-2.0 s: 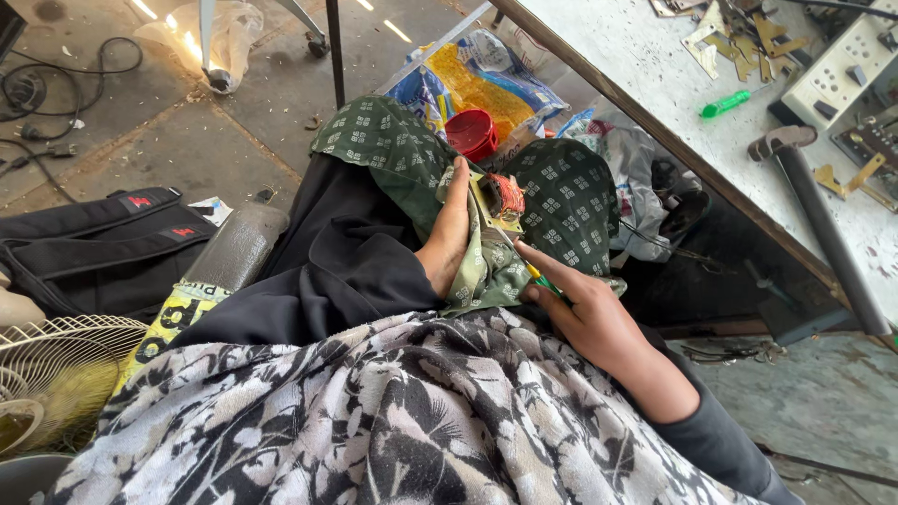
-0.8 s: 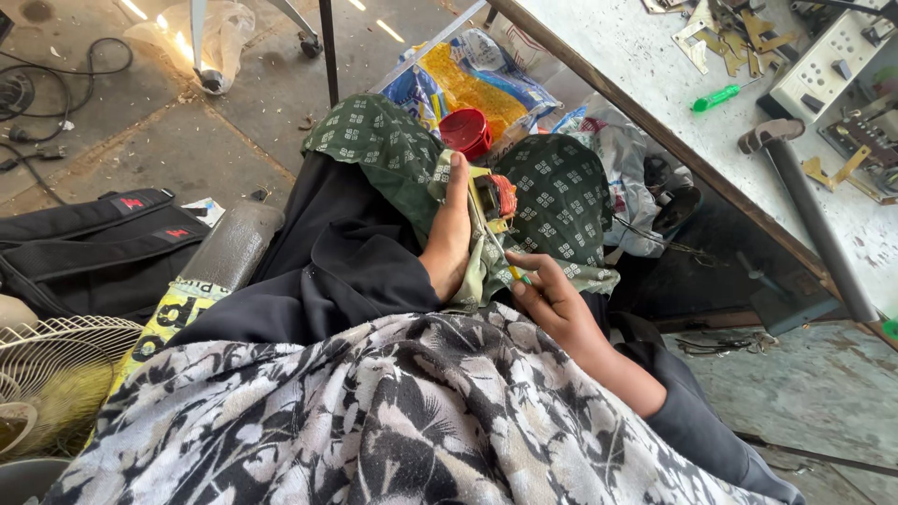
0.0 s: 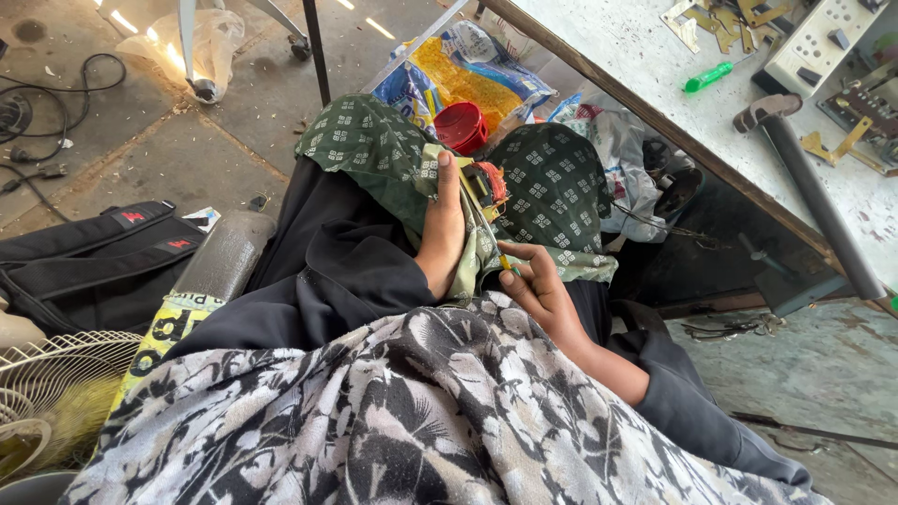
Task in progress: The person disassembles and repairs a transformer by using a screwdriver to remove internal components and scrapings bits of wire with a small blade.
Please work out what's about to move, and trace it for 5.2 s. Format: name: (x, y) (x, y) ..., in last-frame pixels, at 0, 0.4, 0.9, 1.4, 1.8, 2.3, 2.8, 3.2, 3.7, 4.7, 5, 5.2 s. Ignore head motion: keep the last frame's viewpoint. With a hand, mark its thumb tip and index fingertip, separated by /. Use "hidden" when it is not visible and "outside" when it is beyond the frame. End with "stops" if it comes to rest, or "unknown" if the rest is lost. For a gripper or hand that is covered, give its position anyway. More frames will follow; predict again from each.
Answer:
small transformer with red coil: (484, 187) (485, 190) (482, 191) (488, 195) (498, 199) (489, 197) (510, 211) (513, 208) (521, 210) (528, 228) (544, 256) (542, 238)
green and yellow handled screwdriver: (504, 260) (516, 245) (518, 258) (512, 262) (503, 250) (516, 266) (514, 263) (531, 281) (526, 285) (534, 301) (548, 318) (545, 311)
green patterned cloth: (466, 210) (463, 209) (460, 213) (464, 214) (471, 213) (464, 215) (483, 215) (483, 224) (498, 228) (506, 248) (519, 210) (503, 200)
left hand: (440, 157)/(480, 187) (444, 157)/(491, 190) (435, 154)/(485, 176) (444, 155)/(489, 179) (458, 164)/(501, 195) (446, 160)/(494, 187) (473, 172)/(517, 201) (474, 162)/(519, 191) (481, 170)/(527, 199) (506, 190)/(529, 229) (531, 206)/(547, 250) (514, 196)/(544, 243)
right hand: (506, 277)/(503, 251) (517, 266)/(513, 239) (525, 277)/(514, 251) (516, 279)/(505, 252) (504, 262)/(504, 242) (518, 283)/(510, 259) (510, 280)/(510, 259) (532, 300)/(525, 272) (519, 298)/(522, 281) (536, 317)/(531, 293) (553, 330)/(539, 306) (552, 323)/(542, 299)

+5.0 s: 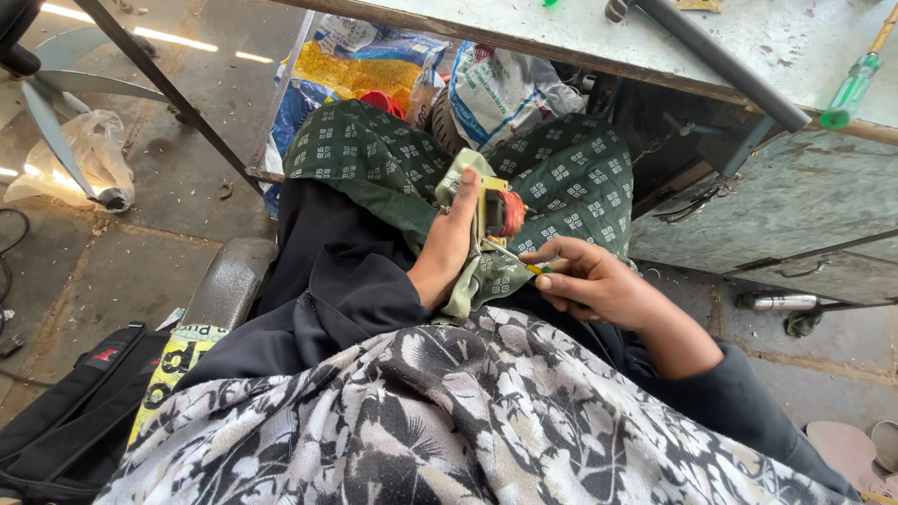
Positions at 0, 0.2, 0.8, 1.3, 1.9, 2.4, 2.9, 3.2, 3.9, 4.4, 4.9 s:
small transformer with red coil: (501, 212) (492, 194) (504, 201) (520, 207) (515, 202) (564, 285) (560, 293) (558, 292) (561, 291) (557, 264) (531, 216)
green and yellow handled screwdriver: (532, 268) (527, 262) (537, 274) (549, 278) (542, 262) (627, 266) (614, 268) (612, 268) (619, 266) (613, 266) (571, 281)
green patterned cloth: (456, 180) (437, 176) (452, 179) (469, 178) (466, 171) (510, 191) (509, 194) (504, 191) (504, 197) (501, 192) (473, 183)
left hand: (464, 172)/(502, 204) (445, 169)/(497, 198) (468, 178)/(489, 183) (482, 175)/(499, 182) (482, 170)/(510, 196) (564, 236)/(582, 258) (577, 250)/(584, 269) (576, 250)/(591, 265) (572, 244)/(578, 272) (548, 200)/(574, 246) (505, 168)/(548, 210)
right hand: (541, 278)/(519, 260) (537, 271)/(519, 252) (546, 283)/(528, 266) (557, 289)/(541, 268) (550, 280)/(542, 254) (592, 278)/(605, 267) (578, 284)/(591, 268) (575, 285)/(589, 272) (583, 283)/(600, 276) (577, 275)/(581, 241) (567, 308)/(558, 240)

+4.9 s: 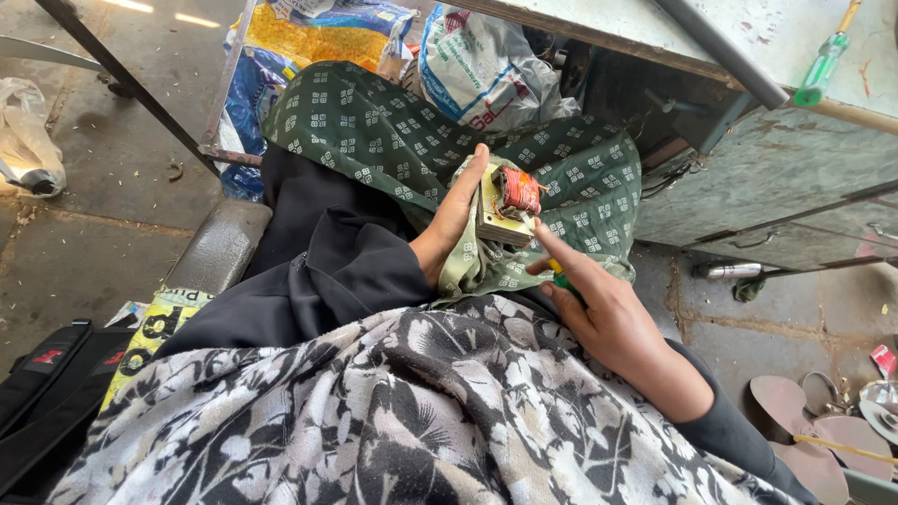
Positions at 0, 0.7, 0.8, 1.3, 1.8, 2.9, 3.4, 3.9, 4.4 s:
small transformer with red coil: (511, 201) (513, 217) (511, 216) (521, 229) (505, 202) (529, 210) (512, 210) (499, 192) (555, 179)
green and yellow handled screwdriver: (554, 265) (539, 274) (533, 273) (543, 280) (518, 268) (571, 257) (529, 271) (514, 261) (560, 252)
green patterned cloth: (452, 168) (454, 172) (455, 173) (456, 172) (447, 171) (471, 164) (459, 168) (444, 168) (481, 145)
left hand: (485, 153)/(527, 194) (495, 164)/(522, 202) (491, 162)/(520, 200) (508, 179)/(519, 223) (471, 156)/(506, 197) (499, 163)/(534, 203) (485, 160)/(511, 200) (463, 154)/(494, 197) (531, 139)/(553, 184)
right hand: (550, 291)/(541, 224) (542, 291)/(525, 251) (536, 290)/(521, 250) (546, 294)/(527, 260) (520, 285)/(513, 247) (576, 265)/(581, 230) (535, 286)/(521, 256) (514, 272)/(504, 247) (564, 260)/(554, 234)

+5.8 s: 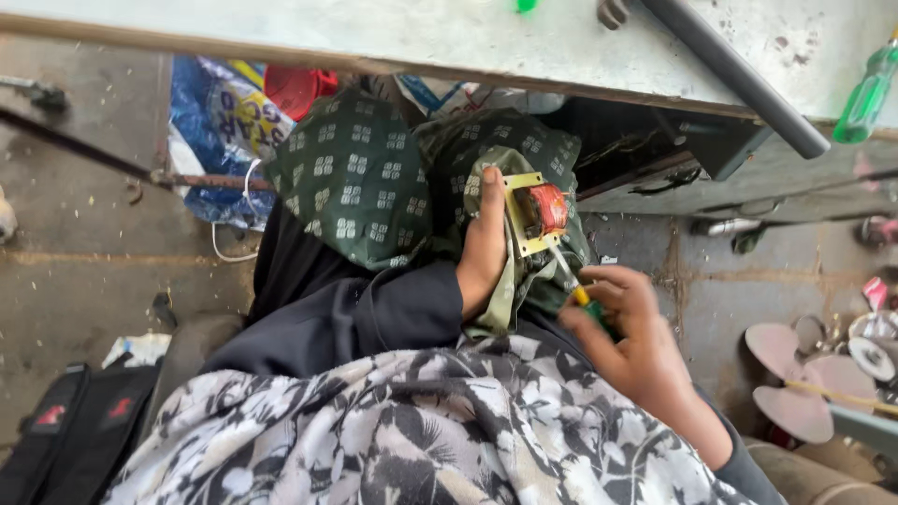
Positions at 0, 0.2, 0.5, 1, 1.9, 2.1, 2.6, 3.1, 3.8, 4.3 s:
small transformer with red coil: (537, 212) (549, 215) (554, 217) (528, 204) (567, 215) (584, 223) (558, 255) (561, 218) (533, 232) (513, 230)
green and yellow handled screwdriver: (579, 293) (570, 294) (581, 299) (550, 285) (605, 204) (618, 213) (600, 245) (609, 217) (584, 278) (596, 279)
green patterned cloth: (456, 182) (465, 181) (476, 176) (451, 180) (483, 184) (498, 187) (499, 216) (509, 194) (481, 191) (473, 256)
left hand: (483, 183)/(543, 197) (500, 172)/(555, 196) (515, 167)/(568, 191) (471, 155)/(536, 177) (532, 182)/(573, 211) (563, 199)/(583, 199) (522, 187)/(505, 191) (545, 266)/(535, 181) (517, 190)/(554, 221) (524, 214)/(530, 203)
right hand: (571, 323)/(583, 278) (570, 322)/(569, 275) (590, 329)/(585, 280) (557, 317)/(551, 269) (581, 231)/(592, 196) (600, 229)/(598, 191) (581, 282)/(582, 229) (581, 234)/(599, 197) (570, 305)/(561, 250) (596, 298)/(587, 252)

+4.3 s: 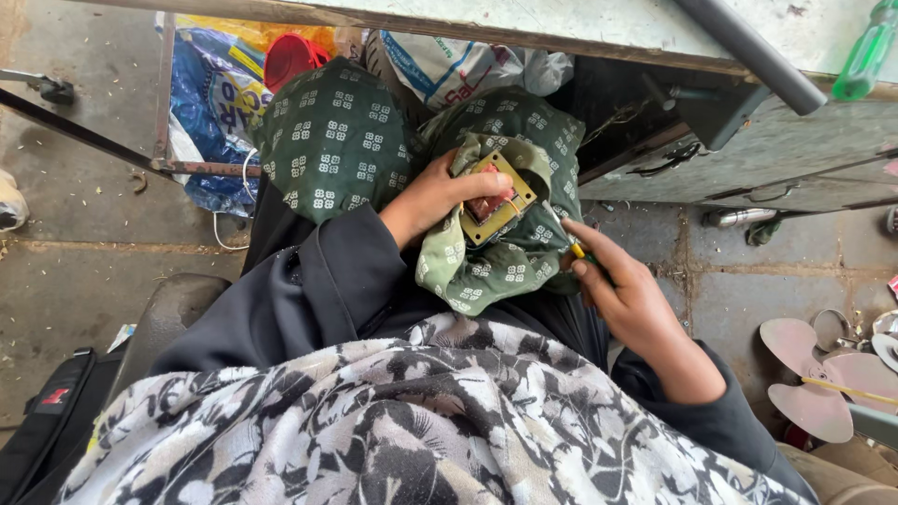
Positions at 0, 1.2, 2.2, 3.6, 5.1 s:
small transformer with red coil: (492, 198) (514, 202) (481, 217) (505, 217) (506, 215)
green and yellow handled screwdriver: (577, 248) (551, 228) (579, 242) (578, 263) (566, 256)
green patterned cloth: (452, 224) (470, 165) (433, 159) (446, 166) (447, 157)
left hand: (502, 180)/(510, 172) (530, 209)/(488, 167) (479, 172)/(515, 180) (504, 192)/(514, 173) (519, 205)/(509, 168)
right hand: (577, 268)/(568, 221) (559, 253)/(558, 210) (568, 262)/(565, 210) (577, 286)/(567, 237) (560, 270)/(558, 224)

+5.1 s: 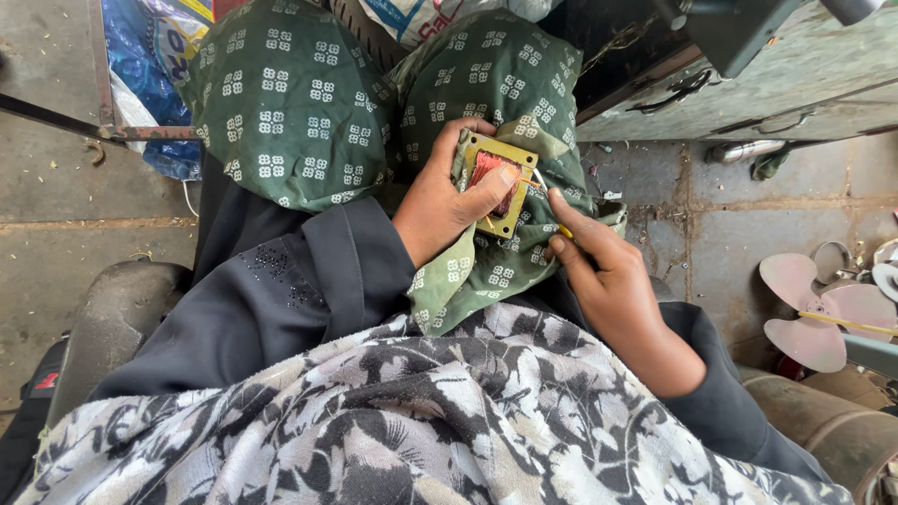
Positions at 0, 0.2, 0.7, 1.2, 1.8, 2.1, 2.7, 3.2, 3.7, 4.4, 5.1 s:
small transformer with red coil: (497, 184) (521, 204) (494, 191) (492, 193) (492, 192) (490, 192) (486, 187) (488, 188) (502, 189) (501, 178) (491, 211)
green and yellow handled screwdriver: (563, 227) (568, 231) (583, 243) (581, 243) (577, 242) (581, 242) (552, 204) (575, 231) (581, 240) (558, 217) (584, 239)
green patterned cloth: (428, 119) (433, 143) (420, 131) (425, 133) (425, 132) (423, 132) (424, 126) (420, 134) (422, 140) (449, 108) (433, 128)
left hand: (511, 172)/(498, 130) (532, 218)/(523, 158) (494, 156)/(512, 139) (492, 150)/(513, 142) (491, 148)/(509, 139) (493, 158)/(508, 144) (484, 146)/(499, 139) (484, 149)/(501, 138) (509, 172)/(506, 130) (521, 182)/(497, 109) (505, 214)/(512, 137)
right hand: (556, 243)/(554, 193) (576, 235)/(566, 182) (586, 270)/(580, 221) (581, 268)/(573, 221) (574, 262)/(566, 217) (585, 265)/(575, 219) (576, 250)/(564, 212) (572, 250)/(566, 209) (579, 258)/(574, 213) (557, 233)/(560, 189) (583, 258)/(578, 221)

